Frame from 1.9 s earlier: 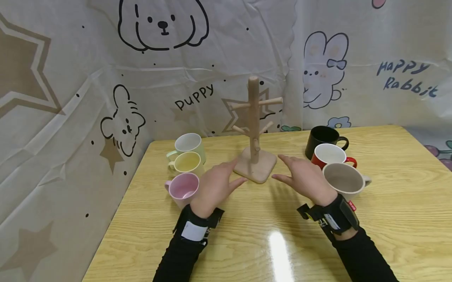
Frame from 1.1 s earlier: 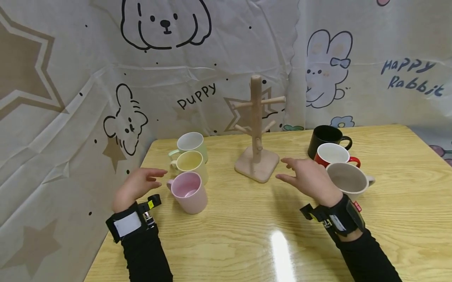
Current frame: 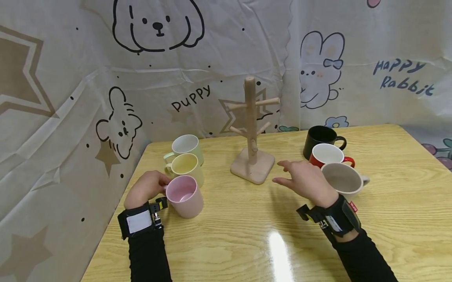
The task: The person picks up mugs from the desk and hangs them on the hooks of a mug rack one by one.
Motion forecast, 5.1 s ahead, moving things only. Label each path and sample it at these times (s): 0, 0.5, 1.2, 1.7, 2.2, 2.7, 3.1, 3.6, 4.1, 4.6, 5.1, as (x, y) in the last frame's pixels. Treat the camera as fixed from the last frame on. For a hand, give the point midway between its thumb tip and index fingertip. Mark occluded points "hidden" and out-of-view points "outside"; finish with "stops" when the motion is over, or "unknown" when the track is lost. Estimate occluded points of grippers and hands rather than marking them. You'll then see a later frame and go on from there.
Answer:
pink mug: (184, 197) (196, 195) (200, 192) (203, 191) (207, 185) (215, 183) (223, 186) (244, 189) (259, 188) stops
left hand: (170, 185) (180, 183) (185, 185) (187, 184) (188, 178) (194, 176) (203, 178) (221, 178) (233, 178) (234, 173) (234, 173)

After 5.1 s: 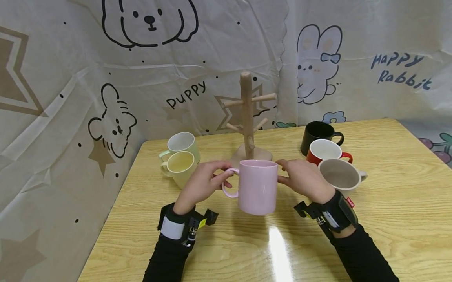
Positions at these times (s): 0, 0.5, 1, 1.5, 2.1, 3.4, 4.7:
pink mug: (257, 187) (257, 187) (255, 180) (254, 179) (255, 180) (267, 166) (268, 162)
left hand: (230, 171) (230, 172) (227, 173) (227, 172) (227, 171) (211, 161) (213, 164)
right hand: (270, 170) (272, 147) (269, 147) (254, 160) (246, 166) (262, 153) (266, 152)

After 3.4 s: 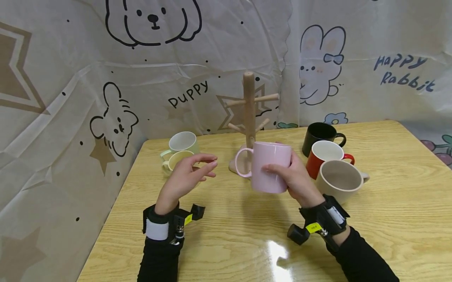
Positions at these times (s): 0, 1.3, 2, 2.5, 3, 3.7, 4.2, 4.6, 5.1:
pink mug: (269, 167) (269, 163) (269, 162) (267, 161) (263, 161) (260, 161) stops

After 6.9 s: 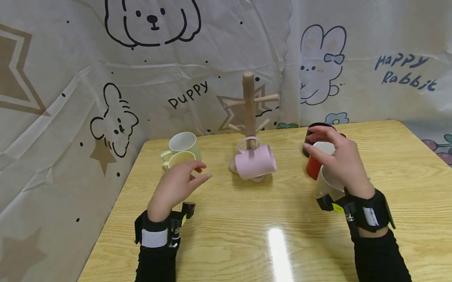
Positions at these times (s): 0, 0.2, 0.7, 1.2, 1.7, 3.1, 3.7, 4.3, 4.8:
left hand: (205, 171) (210, 178) (212, 180) (211, 180) (211, 181) (213, 183) stops
right hand: (298, 140) (290, 153) (284, 171) (287, 169) (287, 169) (237, 85) (236, 90) (238, 92) (246, 89)

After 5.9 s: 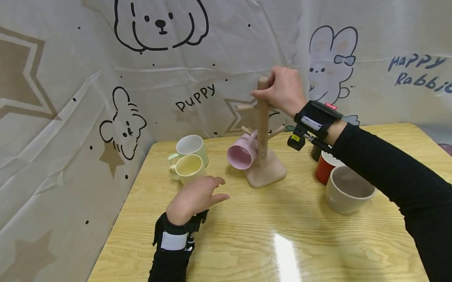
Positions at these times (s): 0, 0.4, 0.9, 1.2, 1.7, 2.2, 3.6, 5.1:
left hand: (222, 189) (222, 189) (213, 184) (208, 182) (206, 181) (206, 181) (199, 181) (167, 165)
right hand: (256, 93) (255, 77) (301, 107) (315, 132) (307, 146) (308, 148) (305, 153) (302, 158)

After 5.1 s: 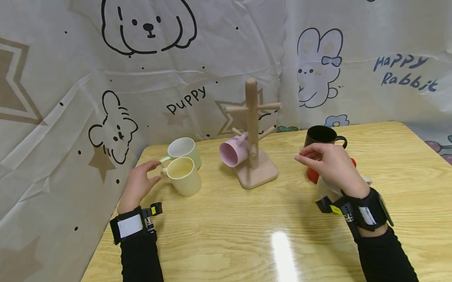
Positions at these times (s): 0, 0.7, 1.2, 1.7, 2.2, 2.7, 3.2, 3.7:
pale yellow mug: (184, 176) (184, 176) (183, 177) (191, 178) (197, 179) stops
left hand: (159, 168) (164, 168) (164, 169) (173, 174) (185, 174) stops
right hand: (291, 157) (289, 160) (287, 161) (286, 162) stops

